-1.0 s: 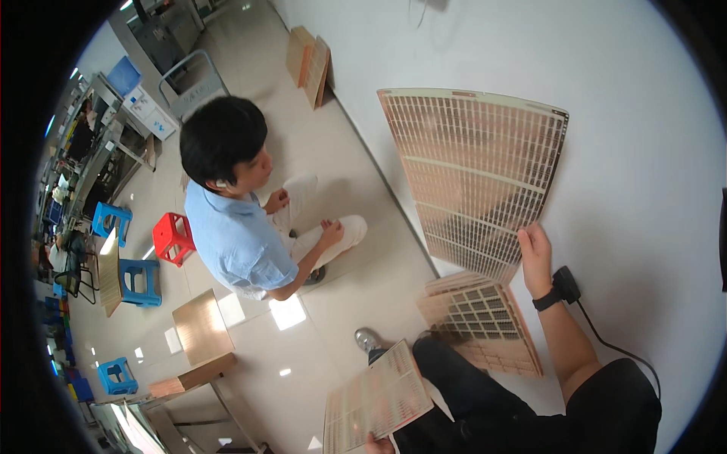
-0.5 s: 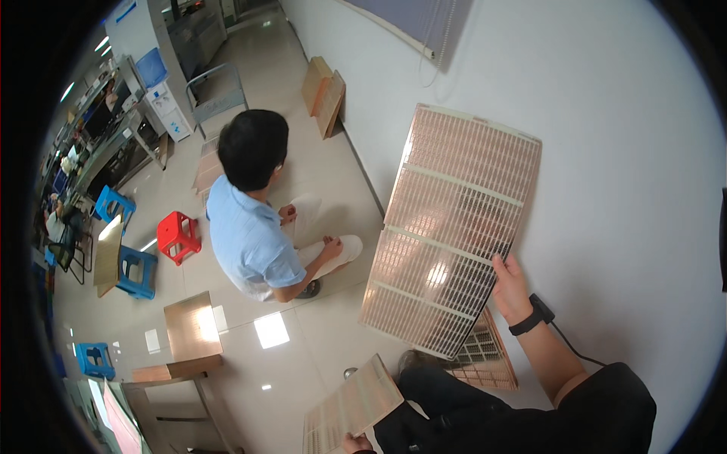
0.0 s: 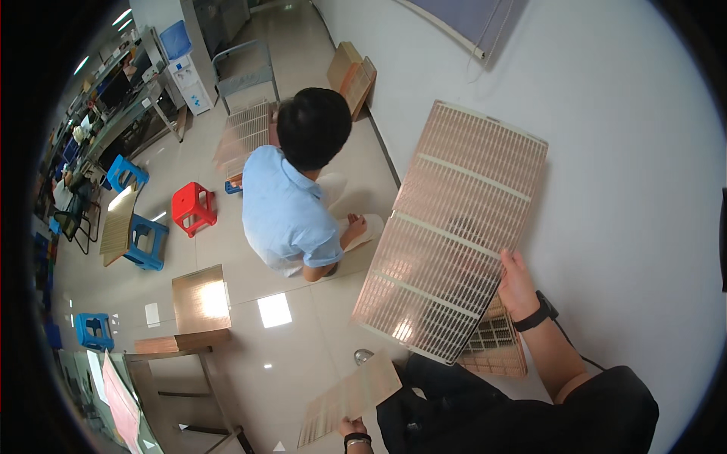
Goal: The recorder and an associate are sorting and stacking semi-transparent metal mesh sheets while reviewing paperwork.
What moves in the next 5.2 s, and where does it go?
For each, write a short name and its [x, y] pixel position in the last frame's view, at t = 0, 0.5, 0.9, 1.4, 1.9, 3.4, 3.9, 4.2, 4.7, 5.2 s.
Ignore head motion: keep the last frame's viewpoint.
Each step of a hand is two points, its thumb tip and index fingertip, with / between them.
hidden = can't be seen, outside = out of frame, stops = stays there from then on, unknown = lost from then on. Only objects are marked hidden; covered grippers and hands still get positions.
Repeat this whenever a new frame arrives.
large copper mesh sheet: [452, 232] [512, 258] [513, 252] [484, 252] [459, 220] [325, 121] [333, 71] [328, 65] [357, 63] [377, 100]
small yellowish mesh sheet: [350, 400] [347, 388] [333, 377] [321, 344] [285, 298] [346, 154] [338, 45] [332, 43] [318, 56] [323, 99]
left hand: [345, 416]/[344, 410] [330, 400]/[333, 393] [315, 387]/[319, 382] [317, 375]/[319, 370] [297, 335]/[292, 330] [304, 146]/[294, 141] [320, 32]/[325, 59] [333, 32]/[332, 53] [309, 55]/[312, 59] [321, 98]/[319, 99]
right hand: [505, 251]/[499, 244] [562, 268]/[552, 261] [552, 277]/[542, 275] [512, 269]/[508, 274] [482, 229]/[486, 239] [353, 128]/[357, 131] [359, 78]/[355, 72] [349, 72]/[344, 64] [368, 66]/[370, 71] [386, 98]/[390, 102]

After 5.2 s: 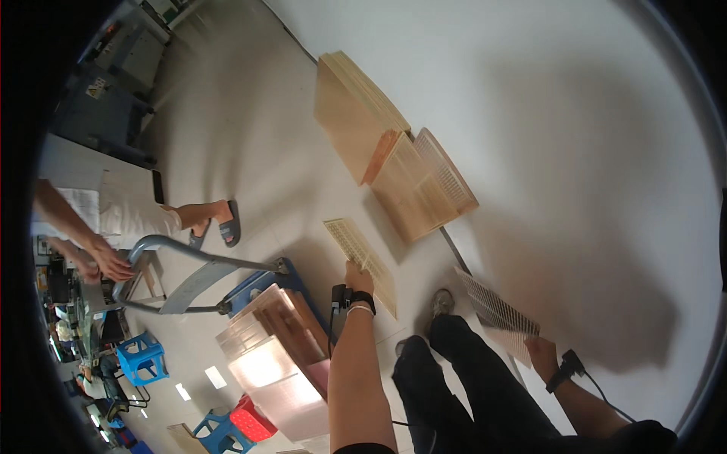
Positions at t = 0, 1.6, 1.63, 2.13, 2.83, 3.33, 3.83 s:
large copper mesh sheet: [498, 314] [483, 267] [482, 267] [476, 262] [454, 212] [482, 210] [501, 221]
small yellowish mesh sheet: [361, 261] [359, 185] [356, 185] [320, 197] [297, 226] [353, 229] [406, 253]
left hand: [359, 267]/[350, 259] [392, 173]/[378, 167] [388, 173]/[374, 170] [344, 190]/[329, 196] [282, 245]/[280, 238] [341, 251]/[339, 245] [423, 276]/[418, 269]
right hand: [526, 345]/[529, 345] [509, 295]/[511, 302] [508, 295]/[510, 302] [503, 289]/[504, 293] [481, 232]/[486, 239] [503, 243]/[504, 247] [525, 264]/[531, 253]

